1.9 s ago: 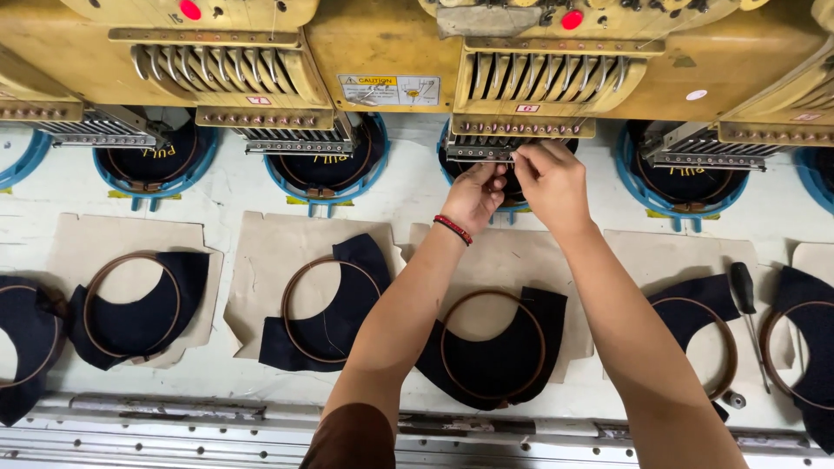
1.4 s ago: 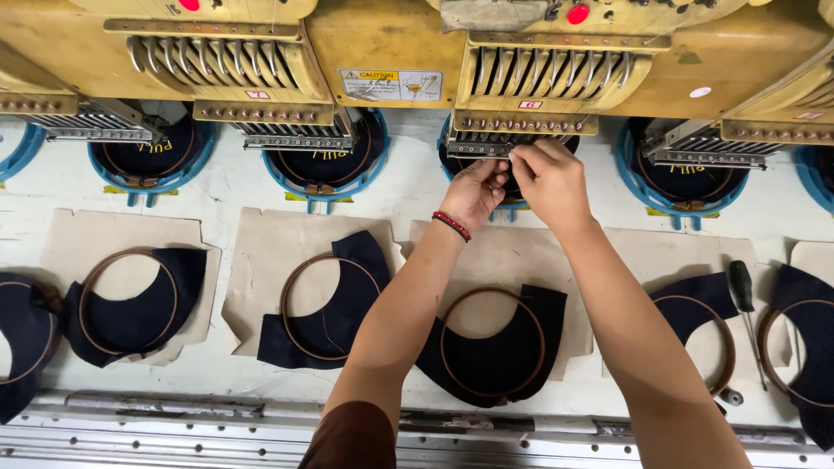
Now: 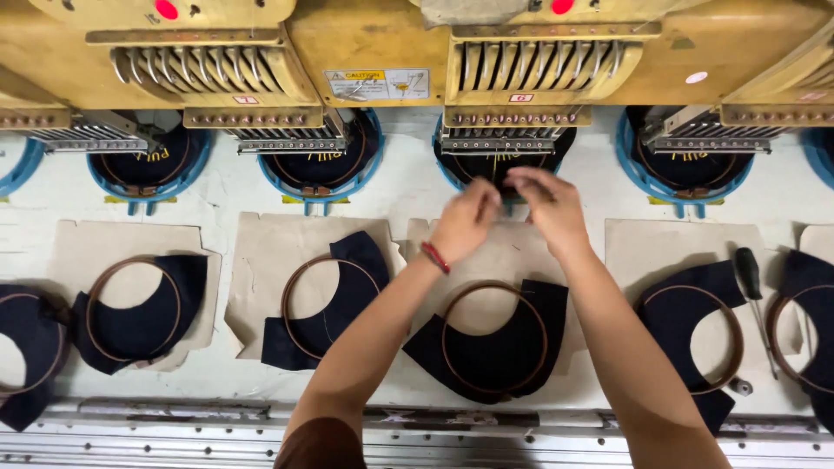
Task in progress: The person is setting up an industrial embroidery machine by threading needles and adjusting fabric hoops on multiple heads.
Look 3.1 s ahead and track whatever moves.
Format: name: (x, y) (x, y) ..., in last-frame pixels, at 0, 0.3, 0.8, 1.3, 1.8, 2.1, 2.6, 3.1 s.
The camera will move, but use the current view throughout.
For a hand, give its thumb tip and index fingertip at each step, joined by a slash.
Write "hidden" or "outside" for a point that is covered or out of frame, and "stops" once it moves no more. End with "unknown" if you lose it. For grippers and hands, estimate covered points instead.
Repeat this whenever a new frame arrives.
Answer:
left hand: (495, 199)/(497, 199) (517, 251)/(520, 227) (511, 231)/(519, 227) (494, 188)/(497, 188) (485, 157)/(488, 160) stops
right hand: (521, 180)/(510, 172) (521, 223)/(504, 216) (532, 236)/(517, 228) (502, 202)/(503, 192) (503, 159)/(506, 158) stops

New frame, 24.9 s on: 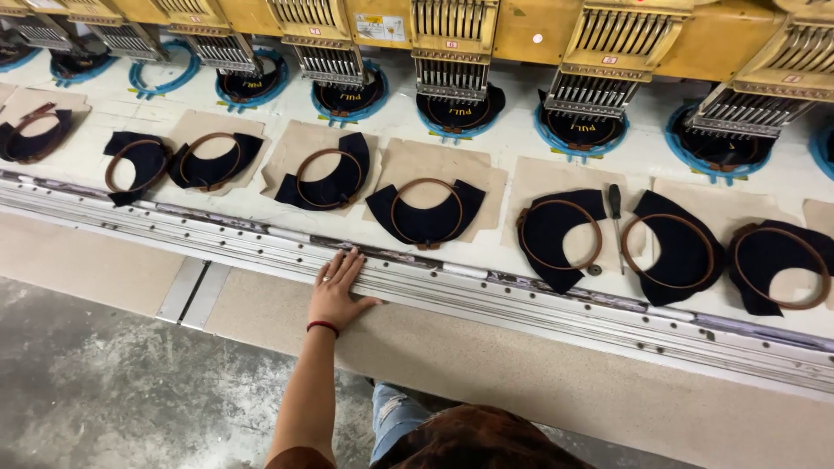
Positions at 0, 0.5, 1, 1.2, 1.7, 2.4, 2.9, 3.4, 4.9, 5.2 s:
brown hoop with navy fabric embroidered in yellow: (457, 108) (457, 108) (457, 108) (457, 108) (456, 107) (387, 132) (387, 169) (368, 200) (590, 244) (675, 299)
left hand: (384, 305)/(363, 255) (384, 285)/(363, 250) (410, 208)/(410, 185) (429, 167)/(434, 138) (446, 139)/(452, 128) (390, 168)/(381, 167) (384, 176)/(378, 165) (377, 215)/(371, 208) (494, 253)/(539, 234) (610, 324)/(589, 271)

